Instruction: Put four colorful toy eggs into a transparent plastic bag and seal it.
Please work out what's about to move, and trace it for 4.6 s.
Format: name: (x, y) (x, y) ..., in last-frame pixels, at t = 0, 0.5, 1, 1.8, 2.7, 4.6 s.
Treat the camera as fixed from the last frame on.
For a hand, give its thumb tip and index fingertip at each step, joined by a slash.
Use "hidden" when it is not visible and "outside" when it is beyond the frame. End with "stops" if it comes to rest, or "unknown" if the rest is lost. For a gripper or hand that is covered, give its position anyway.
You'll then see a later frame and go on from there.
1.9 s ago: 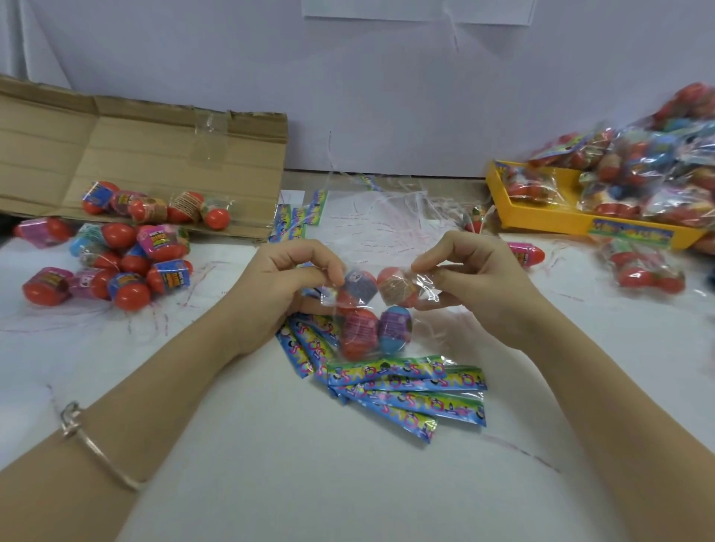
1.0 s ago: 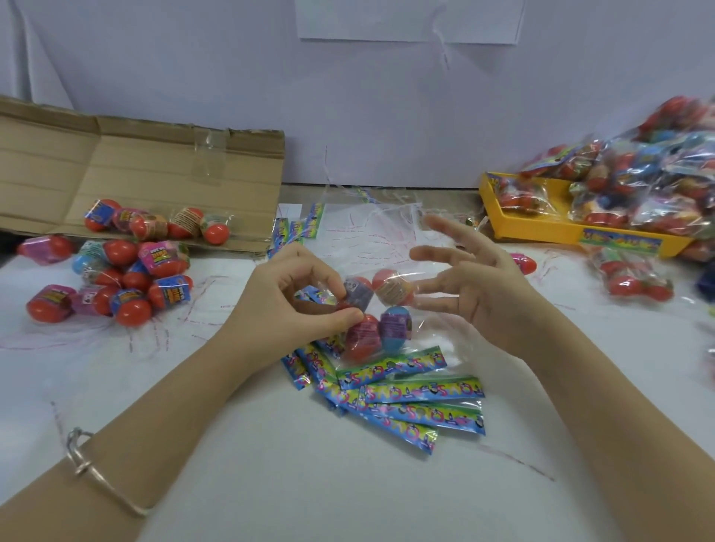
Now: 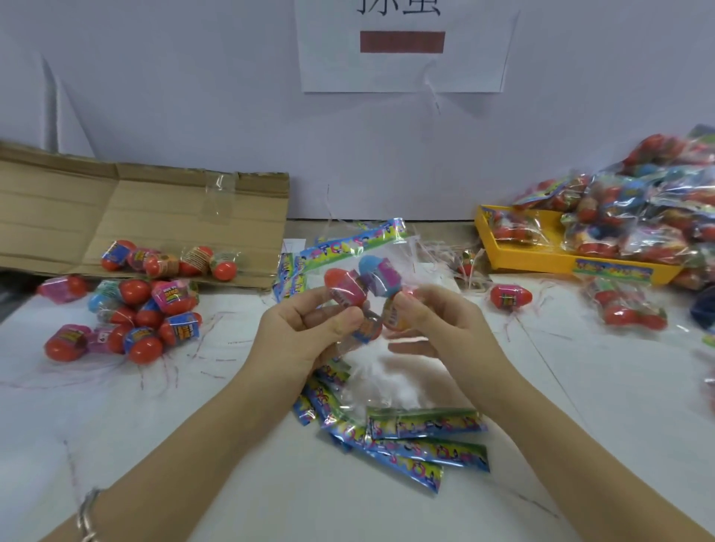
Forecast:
clear bag of four toy eggs: (363, 279) (379, 269) (388, 268) (372, 273) (393, 277) (712, 93)
left hand: (359, 317)/(362, 293) (340, 301)/(351, 298) (344, 298)/(357, 299) (330, 303)/(344, 298) (348, 302)/(368, 292) (338, 318)/(364, 314)
right hand: (391, 302)/(387, 287) (407, 291)/(389, 288) (422, 281)/(401, 282) (391, 314)/(380, 296) (412, 298)/(398, 275) (662, 201)/(704, 211)

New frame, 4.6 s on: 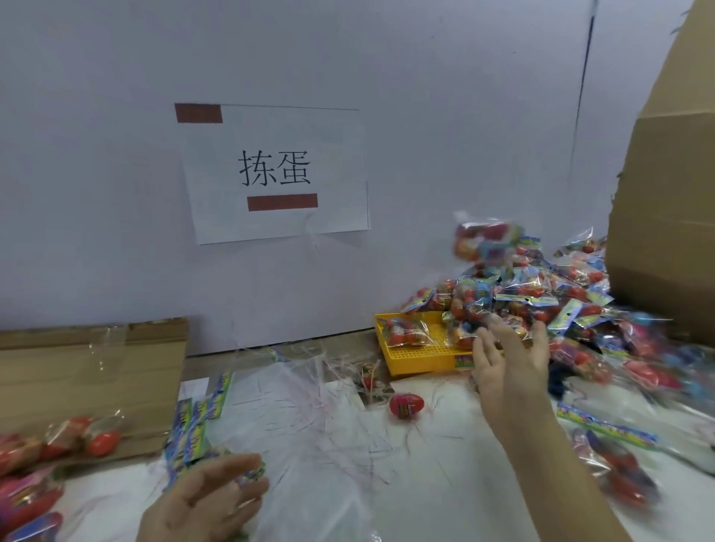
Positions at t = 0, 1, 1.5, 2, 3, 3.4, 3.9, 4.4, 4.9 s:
clear plastic bag with colorful header: (324, 492) (298, 515) (311, 396) (253, 522) outside outside outside (207, 478) outside
red egg with dark blue wrapper: (34, 530) (34, 530) (34, 530) (34, 530) (34, 530) (34, 530) (34, 530) (34, 530) (72, 485)
red egg with magenta wrapper: (406, 405) (406, 405) (406, 405) (406, 405) (406, 405) (431, 438) (411, 436) stops
left hand: (233, 475)/(258, 467) (254, 494)/(272, 470) (211, 468)/(244, 473) (226, 475)/(249, 451) (256, 487)/(265, 454) (260, 488)/(265, 458) (264, 501)/(259, 439) (202, 442)/(207, 430) outside
right hand: (478, 318)/(515, 314) outside/(303, 475) (346, 372)/(320, 388) (253, 516)/(239, 443) (377, 402)/(366, 392) (373, 412)/(397, 421) (270, 484)/(274, 484) (258, 475)/(231, 460) outside

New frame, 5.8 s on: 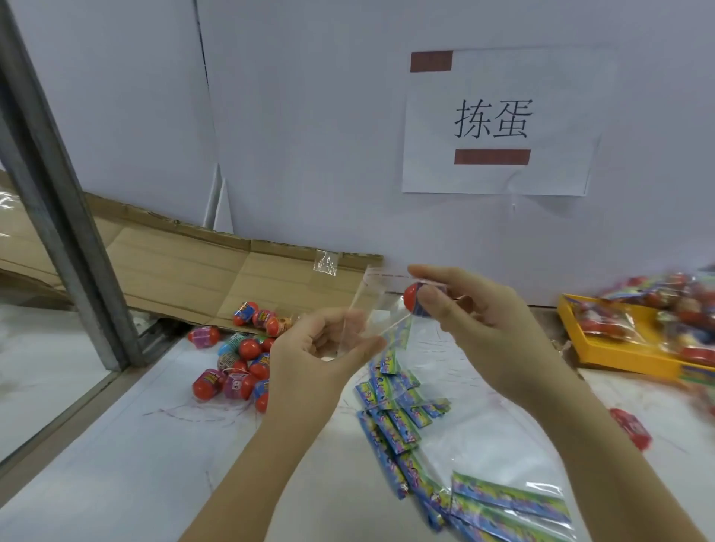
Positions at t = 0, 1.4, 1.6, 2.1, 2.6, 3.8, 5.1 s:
clear plastic bag with colorful header: (380, 313) (377, 331) (358, 319) (366, 333) (288, 287) (383, 324) (406, 328)
red egg with dark blue wrapper: (420, 300) (365, 346) (345, 326) (365, 353) (281, 308) (361, 356) (372, 354)
red egg with pink wrapper: (291, 357) (291, 357) (291, 357) (291, 357) (291, 357) (420, 271) (392, 344)
thin adhesive backing strip: (393, 275) (406, 281) (378, 271) (312, 247) (252, 226) hidden (418, 265)
left hand: (384, 342)/(368, 308) (394, 342)/(382, 310) (373, 319)/(366, 304) (374, 310)/(375, 305) (272, 282)/(284, 283) (385, 365)/(380, 312) (409, 363)/(382, 302)
right hand: (417, 290)/(403, 275) (377, 333)/(352, 346) (405, 292)/(419, 241) (365, 345)/(364, 336) (370, 334)/(367, 322) (410, 281)/(428, 251) (379, 318)/(388, 304)

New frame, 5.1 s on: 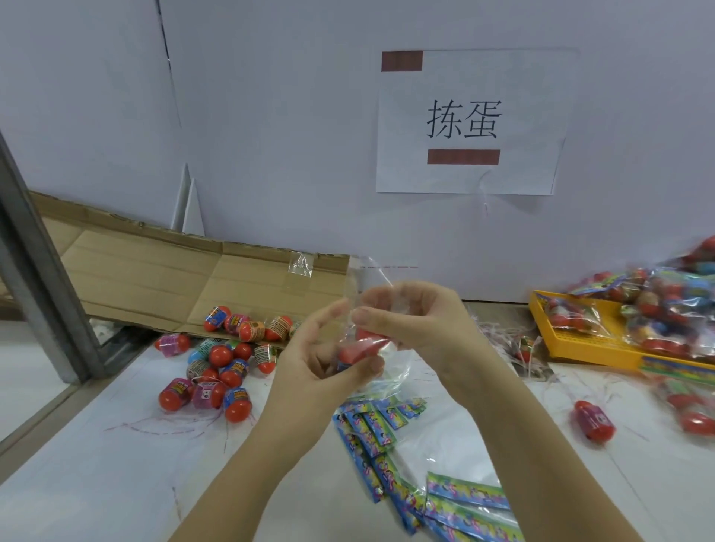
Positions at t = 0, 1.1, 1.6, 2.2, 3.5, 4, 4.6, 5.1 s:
clear plastic bag with colorful header: (378, 330) (347, 317) (365, 322) (370, 308) (316, 305) (224, 284) (340, 305) (365, 328)
red egg with dark blue wrapper: (344, 358) (316, 335) (332, 342) (340, 331) (294, 326) (206, 305) (313, 339) (337, 353)
red egg with pink wrapper: (364, 346) (355, 332) (368, 337) (373, 336) (324, 329) (235, 292) (337, 328) (367, 350)
red egg with blue wrapper: (237, 405) (237, 405) (237, 405) (237, 405) hidden (244, 406) (399, 227) (381, 277)
thin adhesive backing strip: (389, 266) (351, 246) (395, 258) (399, 239) (309, 216) (178, 207) (363, 237) (369, 240)
left hand: (380, 365)/(355, 303) (346, 335)/(350, 317) (360, 342)/(359, 311) (362, 341)/(369, 322) (331, 336)/(333, 317) (238, 294)/(230, 283) (348, 354)/(343, 312) (372, 373)/(363, 317)
right hand: (349, 321)/(358, 306) (369, 351)/(365, 317) (362, 368)/(361, 356) (374, 339)/(371, 310) (364, 283)/(355, 277) (223, 404)/(245, 392) (411, 225)/(416, 207) (382, 283)/(383, 258)

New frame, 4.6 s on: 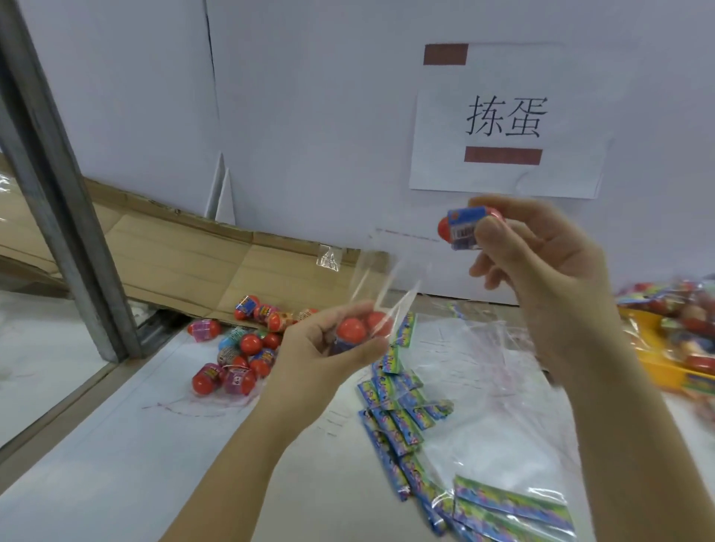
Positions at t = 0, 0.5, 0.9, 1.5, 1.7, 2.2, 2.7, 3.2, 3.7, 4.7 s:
clear plastic bag with colorful header: (378, 302) (402, 327) (397, 319) (397, 346) (394, 350) (289, 292) (269, 304) (385, 341) (413, 362) (392, 342)
red egg with dark blue wrapper: (350, 334) (373, 350) (367, 346) (373, 363) (370, 358) (287, 327) (265, 334) (364, 378) (387, 394) (379, 379)
red egg with pink wrapper: (378, 325) (405, 349) (401, 344) (407, 374) (402, 376) (314, 311) (294, 319) (393, 374) (417, 390) (411, 377)
red egg with blue wrapper: (469, 227) (443, 279) (431, 283) (400, 324) (388, 335) (264, 279) (238, 289) (374, 326) (410, 346) (388, 328)
red egg with gray wrapper: (296, 354) (296, 354) (296, 354) (296, 354) (296, 354) (363, 322) (437, 287) (518, 249) (451, 284) (409, 324)
thin adhesive backing strip: (404, 235) (411, 238) (416, 240) (352, 225) (330, 219) (273, 206) (243, 234) (399, 264) stops
left hand: (384, 352)/(380, 309) (410, 373)/(399, 315) (406, 365)/(396, 309) (421, 368)/(414, 334) (412, 355)/(413, 328) (300, 281)/(298, 276) (264, 287)/(272, 282) (386, 337)/(384, 319) (418, 360)/(421, 334) (399, 337)/(402, 320)
right hand: (467, 225)/(470, 206) (429, 282)/(429, 257) (437, 277)/(428, 256) (407, 319)/(398, 297) (383, 322)/(385, 309) (383, 269)/(375, 245) (316, 344)/(307, 338) (522, 241)/(524, 226) (443, 294)/(447, 260) (399, 363)/(397, 320)

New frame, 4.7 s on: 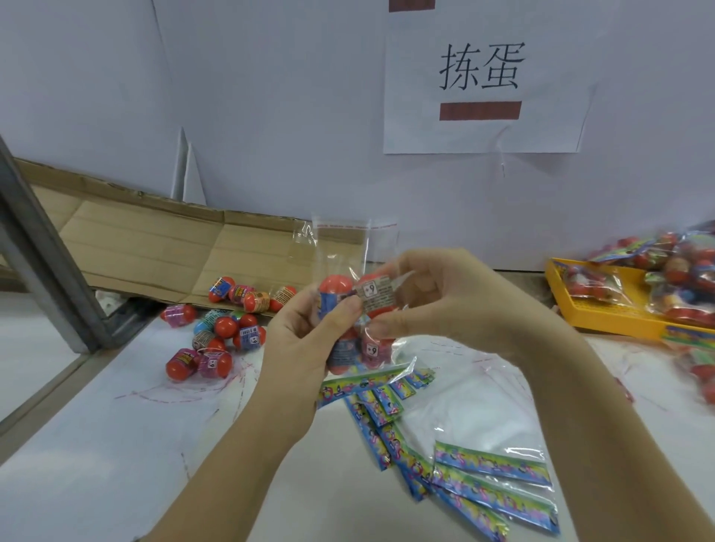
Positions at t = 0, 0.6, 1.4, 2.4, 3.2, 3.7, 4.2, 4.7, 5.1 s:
clear plastic bag with colorful header: (357, 313) (350, 310) (352, 317) (361, 347) (344, 344) (312, 333) (335, 328) (339, 311) (336, 323)
red egg with dark blue wrapper: (343, 352) (337, 350) (341, 354) (346, 379) (328, 370) (297, 360) (319, 358) (323, 336) (321, 348)
red egg with pink wrapper: (377, 348) (369, 340) (378, 346) (369, 372) (364, 371) (329, 360) (356, 355) (358, 334) (359, 344)
red egg with blue wrapper: (334, 297) (327, 297) (325, 309) (350, 340) (326, 326) (292, 321) (314, 316) (318, 296) (310, 308)
red egg with gray wrapper: (378, 294) (369, 287) (367, 303) (367, 332) (365, 326) (328, 321) (353, 312) (355, 294) (353, 300)
thin adhesive backing strip: (355, 226) (345, 225) (349, 231) (349, 264) (431, 246) (469, 356) hidden hidden hidden
left hand: (362, 308)/(367, 289) (359, 301)/(357, 279) (315, 275)/(335, 269) (350, 302)/(349, 255) (317, 289)/(326, 260) (285, 287)/(282, 263) (299, 278)/(303, 251) (300, 281)/(313, 265) (293, 284)/(303, 286)
right hand: (365, 335)/(365, 290) (371, 302)/(369, 259) (374, 267)/(379, 273) (355, 261)/(354, 264) (462, 231)/(461, 237) (485, 355)/(473, 350) (379, 277)/(375, 279) (364, 273)/(364, 277) (364, 285)/(361, 275)

